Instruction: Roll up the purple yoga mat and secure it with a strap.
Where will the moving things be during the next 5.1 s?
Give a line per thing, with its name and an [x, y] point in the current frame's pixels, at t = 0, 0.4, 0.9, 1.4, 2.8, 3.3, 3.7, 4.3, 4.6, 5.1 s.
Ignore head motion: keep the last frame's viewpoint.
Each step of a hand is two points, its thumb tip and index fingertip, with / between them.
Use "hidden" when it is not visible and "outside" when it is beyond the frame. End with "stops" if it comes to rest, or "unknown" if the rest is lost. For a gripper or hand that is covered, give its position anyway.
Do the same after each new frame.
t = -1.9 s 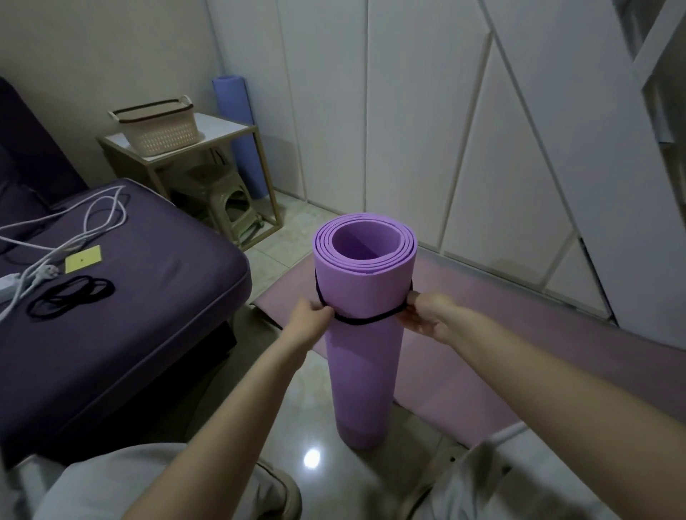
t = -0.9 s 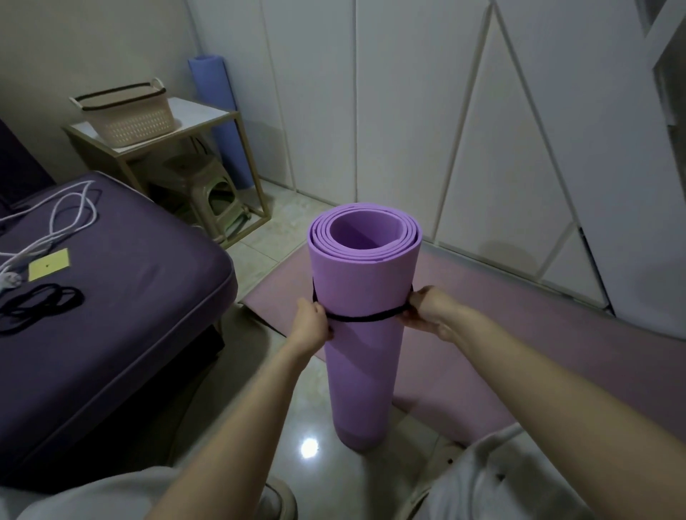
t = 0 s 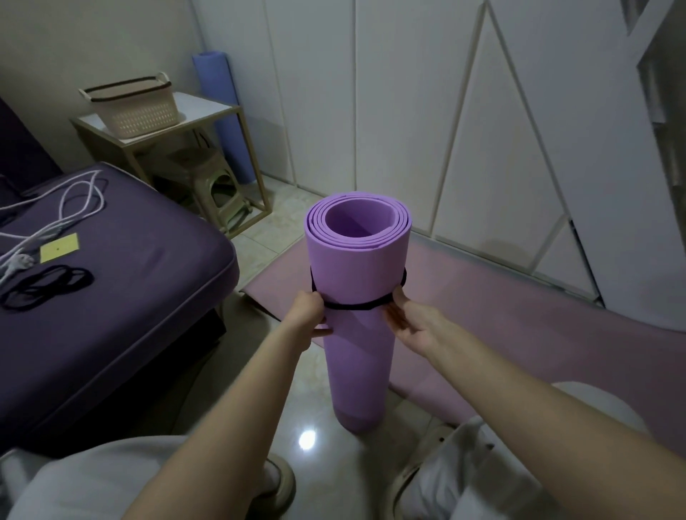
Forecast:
purple yoga mat: [358, 317] [366, 312] [369, 310] [365, 307] [379, 283] [385, 288] [385, 288] [384, 289] stops
black elastic strap: [357, 307] [364, 302] [367, 323] [364, 321] [378, 294] [383, 300] [383, 301] [382, 304] [385, 308] [381, 322]
left hand: [316, 299]/[329, 301] [329, 297]/[334, 296] [330, 321]/[326, 318] [316, 283]/[320, 297] [337, 254]/[349, 264] [340, 287]/[343, 289] [343, 284]/[342, 289] [343, 293]/[346, 295] [352, 290]/[355, 299] [349, 277]/[345, 281]
right hand: [390, 286]/[388, 295] [406, 285]/[410, 290] [410, 304]/[407, 304] [405, 297]/[397, 279] [425, 271]/[415, 264] [428, 285]/[426, 281] [419, 287]/[411, 299] [412, 293]/[404, 298] [417, 298]/[407, 301] [405, 315]/[398, 319]

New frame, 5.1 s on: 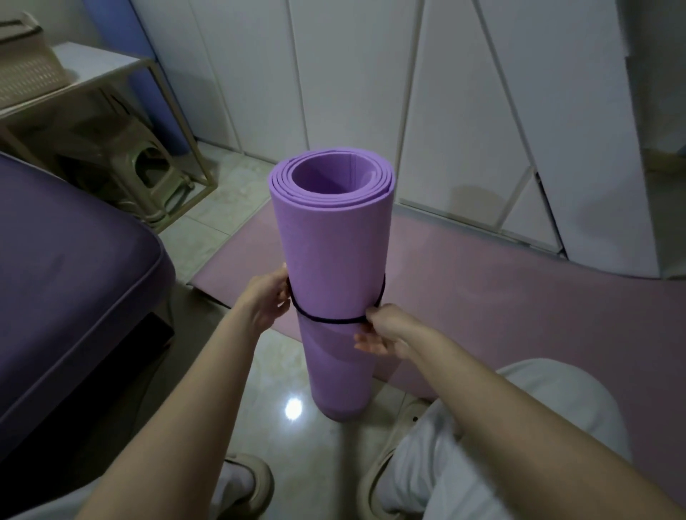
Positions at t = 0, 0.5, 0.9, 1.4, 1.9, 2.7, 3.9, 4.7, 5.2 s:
purple yoga mat: [338, 287] [343, 292] [337, 292] [343, 291] [350, 289] [335, 287] [331, 303] [312, 356] [184, 240]
black elastic strap: [337, 321] [343, 334] [337, 339] [342, 334] [348, 330] [337, 343] [333, 365] [318, 404] [200, 284]
left hand: [296, 270]/[289, 278] [293, 276]/[302, 282] [295, 290]/[298, 292] [303, 304]/[303, 318] [305, 307]/[318, 307] [293, 321]/[295, 313] [285, 308]/[295, 301] [263, 251]/[251, 230] [95, 159]/[88, 124]
right hand: [364, 310]/[356, 314] [392, 275]/[382, 285] [382, 289]/[380, 301] [386, 305]/[385, 309] [381, 312]/[377, 320] [378, 321]/[375, 315] [381, 332]/[377, 332] [317, 300]/[303, 256] [197, 198]/[169, 161]

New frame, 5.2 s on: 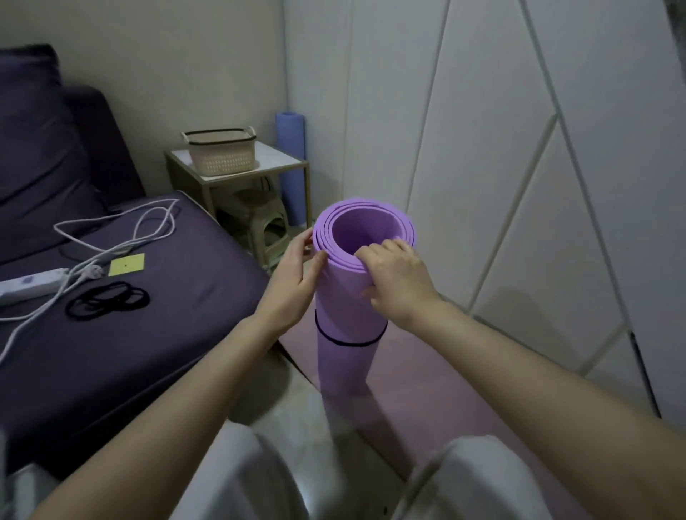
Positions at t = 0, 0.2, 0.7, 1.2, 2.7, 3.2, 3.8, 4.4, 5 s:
purple yoga mat: [349, 309] [323, 277] [309, 261] [305, 257] [316, 196] [339, 183] [322, 172] [307, 164] [306, 163]
black elastic strap: [349, 343] [324, 303] [308, 272] [306, 256] [300, 193] [329, 183] [316, 173] [303, 165] [302, 164]
left hand: [327, 248]/[322, 224] [286, 249]/[288, 230] [239, 302]/[247, 284] [236, 296]/[247, 289] [240, 210]/[250, 209] [282, 162]/[287, 156] stops
right hand: [367, 283]/[358, 256] [336, 248]/[328, 225] [310, 215]/[310, 201] [305, 206]/[308, 190] [306, 153]/[313, 139] [335, 153]/[337, 143] [317, 139]/[320, 133] [312, 132]/[309, 125] [311, 132]/[310, 122]

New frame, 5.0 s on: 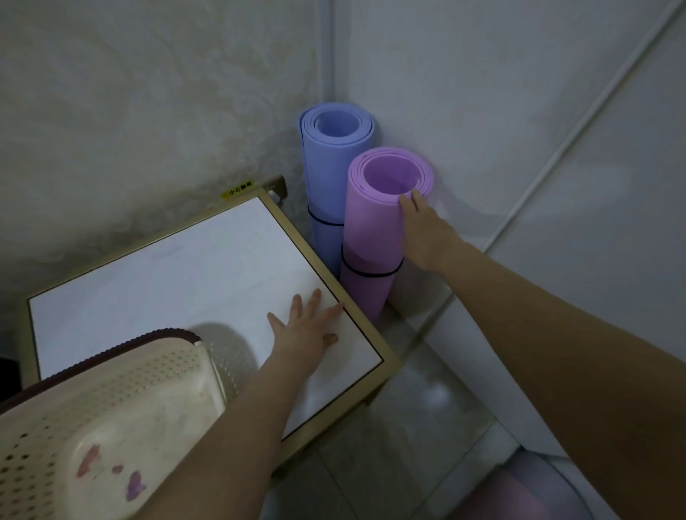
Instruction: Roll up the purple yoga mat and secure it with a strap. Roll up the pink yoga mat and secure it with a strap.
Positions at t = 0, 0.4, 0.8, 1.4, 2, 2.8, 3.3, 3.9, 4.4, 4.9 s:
purple yoga mat: [375, 238] [362, 295] stops
pink yoga mat: [504, 502] [504, 502] [504, 502] [504, 502] [504, 502] [504, 502] [504, 502] outside outside outside
left hand: [332, 330]/[338, 297] [326, 388]/[330, 347] [282, 500]/[294, 437] outside outside outside outside outside outside outside
right hand: [408, 233]/[408, 190] [359, 339]/[348, 308] [354, 438]/[351, 397] outside outside outside outside outside outside outside

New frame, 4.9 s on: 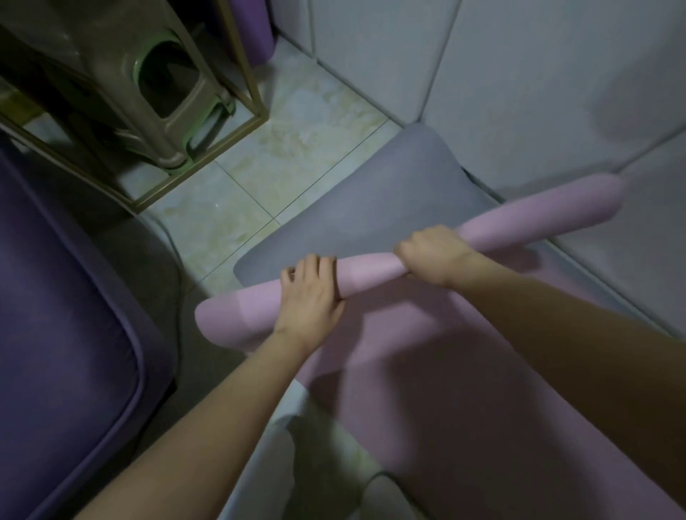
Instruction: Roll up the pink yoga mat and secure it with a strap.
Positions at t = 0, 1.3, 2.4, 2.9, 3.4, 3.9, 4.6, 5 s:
left hand: [336, 309]/[324, 275] [578, 460]/[612, 434] outside outside outside outside [533, 519]/[554, 506] outside
right hand: [400, 260]/[401, 246] [659, 416]/[645, 379] outside outside outside outside [618, 512]/[590, 461] outside

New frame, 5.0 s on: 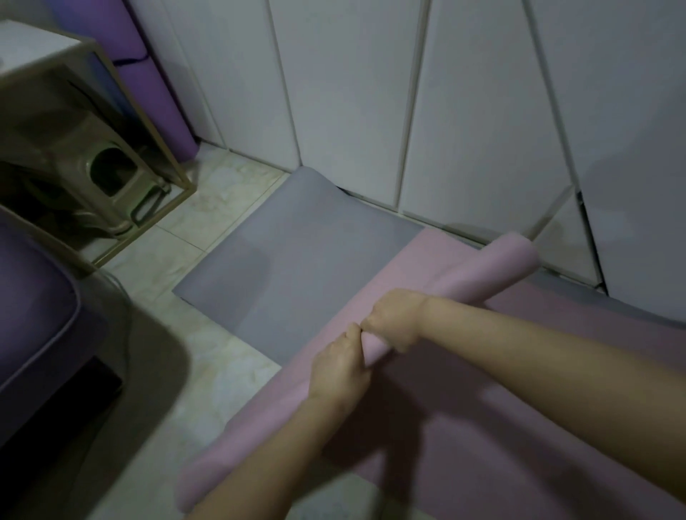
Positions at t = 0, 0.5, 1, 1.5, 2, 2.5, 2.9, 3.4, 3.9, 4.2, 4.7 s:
pink yoga mat: [445, 386] [462, 438] [466, 487] [490, 494] [504, 515] outside outside outside outside outside outside
left hand: [364, 353]/[358, 328] [385, 429]/[382, 378] [349, 491]/[344, 468] outside/[414, 498] outside outside outside outside outside outside/[421, 517] outside
right hand: [382, 336]/[366, 324] [395, 377]/[373, 337] [395, 473]/[389, 431] outside/[435, 500] outside outside outside/[451, 510] outside outside/[454, 514] outside outside

